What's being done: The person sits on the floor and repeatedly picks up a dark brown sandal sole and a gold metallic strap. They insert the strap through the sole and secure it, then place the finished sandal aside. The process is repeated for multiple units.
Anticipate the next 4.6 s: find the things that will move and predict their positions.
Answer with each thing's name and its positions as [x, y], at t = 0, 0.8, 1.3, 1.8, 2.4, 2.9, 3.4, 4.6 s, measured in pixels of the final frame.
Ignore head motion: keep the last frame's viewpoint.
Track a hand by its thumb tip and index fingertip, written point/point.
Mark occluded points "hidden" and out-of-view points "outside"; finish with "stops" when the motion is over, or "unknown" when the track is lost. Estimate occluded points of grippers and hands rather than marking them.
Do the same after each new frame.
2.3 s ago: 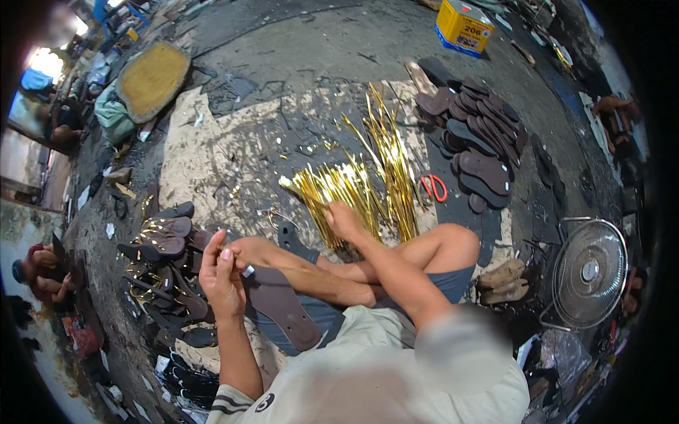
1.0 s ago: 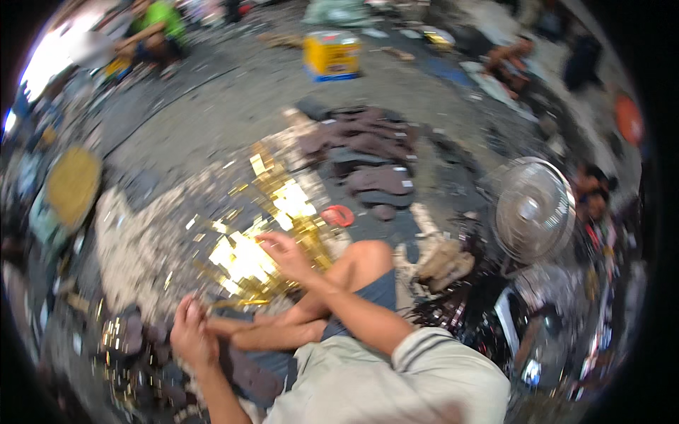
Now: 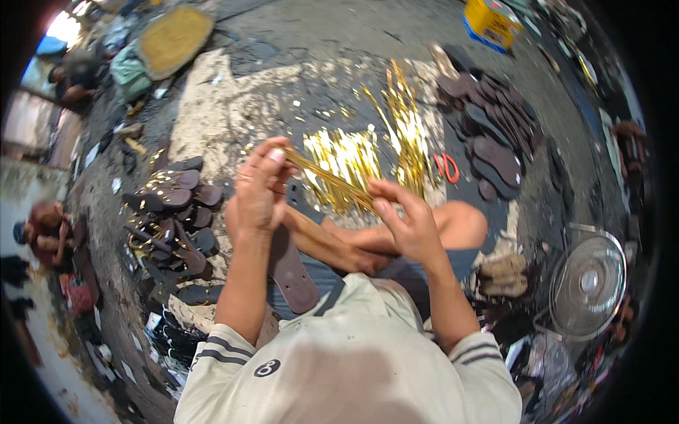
dark brown sandal sole: [289, 270] [289, 270] [289, 279] [317, 209] [332, 190] [337, 192] [376, 169] [315, 200]
pair of gold metallic straps: [329, 178] [323, 188] [404, 259] [355, 212] [346, 192] [327, 187] [398, 124] [326, 231]
left hand: [276, 156]/[280, 140] [307, 182]/[304, 160] [277, 259]/[261, 224] [307, 211]/[305, 193] [325, 210]/[322, 178] [319, 191]/[322, 169] [312, 190]/[304, 169] [321, 190]/[324, 180]
right hand: [385, 200]/[376, 183] [320, 192]/[320, 176] [434, 387]/[427, 385] [351, 227]/[355, 218] [336, 205]/[344, 201] [348, 200]/[353, 189] [383, 174]/[373, 182] [358, 168]/[359, 162]

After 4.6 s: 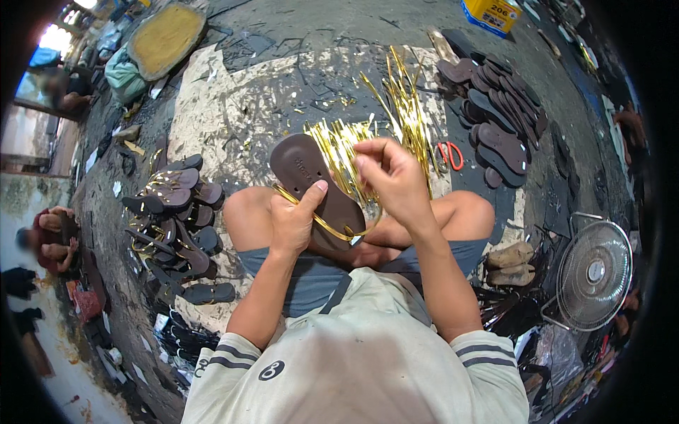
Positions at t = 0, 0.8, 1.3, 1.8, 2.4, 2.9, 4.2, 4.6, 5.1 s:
dark brown sandal sole: [316, 194] [301, 177] [339, 190] [343, 169] [343, 195] [351, 162] [254, 117] [132, 228] [139, 223]
pair of gold metallic straps: [329, 227] [319, 213] [352, 184] [345, 185] [366, 183] [341, 162] [225, 115] [125, 227] [133, 222]
dark brown sandal sole: [502, 146] [502, 146] [502, 146] [502, 146] [502, 146] [502, 146] [502, 146] [502, 146] [426, 125]
red-handled scissors: [449, 154] [449, 154] [449, 154] [449, 154] [449, 154] [449, 154] [358, 167] [432, 129] [446, 130]
left hand: [322, 184]/[325, 174] [322, 186]/[315, 171] [337, 198]/[330, 162] [332, 190]/[325, 163] [308, 209]/[314, 192] [346, 197]/[323, 153] [258, 121]/[250, 112] [128, 231]/[112, 232] [248, 159]/[250, 145]
right hand: [359, 160]/[360, 153] [341, 187]/[347, 181] [346, 191]/[353, 187] [346, 195]/[351, 185] [387, 173]/[381, 167] [376, 152]/[374, 134] [345, 157]/[349, 163] [440, 125]/[442, 124] [431, 144]/[422, 128]

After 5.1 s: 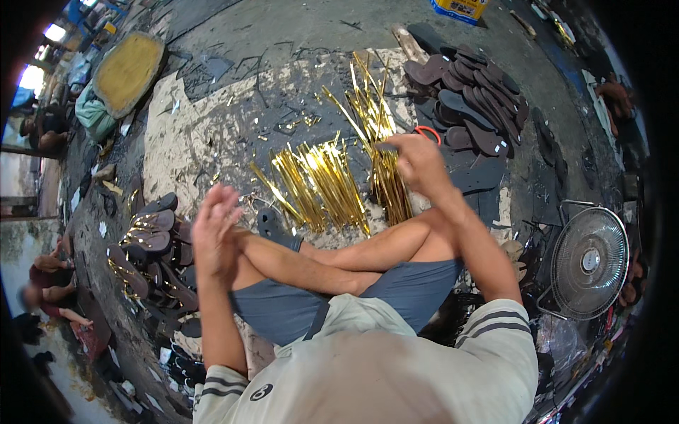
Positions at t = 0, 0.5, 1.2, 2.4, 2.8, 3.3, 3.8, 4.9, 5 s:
dark brown sandal sole: [395, 148] [253, 289] [253, 344] [253, 344] [253, 344] [253, 344] [253, 344] [272, 314] [271, 317]
pair of gold metallic straps: hidden [351, 185] [304, 181] [321, 259] [316, 245] [295, 244] [295, 243] [359, 360] [372, 351]
left hand: [213, 207]/[215, 189] [234, 276]/[213, 251] [274, 186]/[279, 172] [309, 267]/[306, 257] [284, 231]/[283, 207] [285, 251]/[266, 218] [288, 250]/[260, 212] [269, 294]/[247, 263] [270, 304]/[250, 272]
right hand: [404, 161]/[393, 146] [351, 173]/[355, 172] [340, 192]/[337, 179] [328, 214]/[322, 204] [321, 236]/[320, 223] [311, 254]/[300, 236] [311, 254]/[302, 235] outside outside

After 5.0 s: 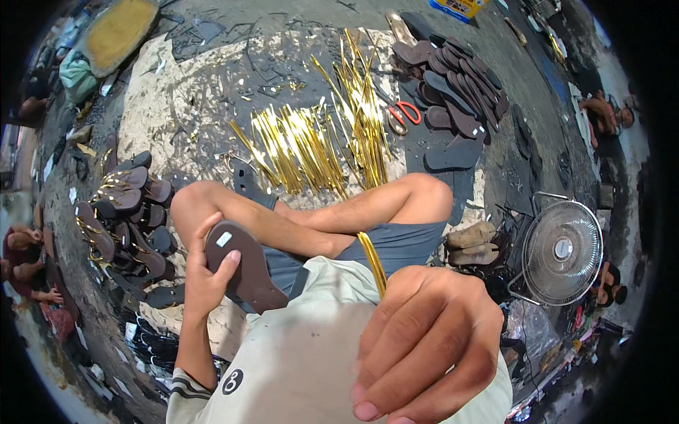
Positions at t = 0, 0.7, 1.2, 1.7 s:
dark brown sandal sole: [244, 267] [256, 192] [265, 175] [266, 161]
pair of gold metallic straps: [373, 265] [282, 202] [287, 169] [297, 161]
left hand: [243, 254]/[224, 219] [264, 200]/[261, 172] [278, 187]/[268, 146] [280, 176]/[271, 135]
right hand: [401, 410]/[398, 414] [282, 203]/[294, 197] [286, 177]/[291, 170] [294, 166]/[301, 155]

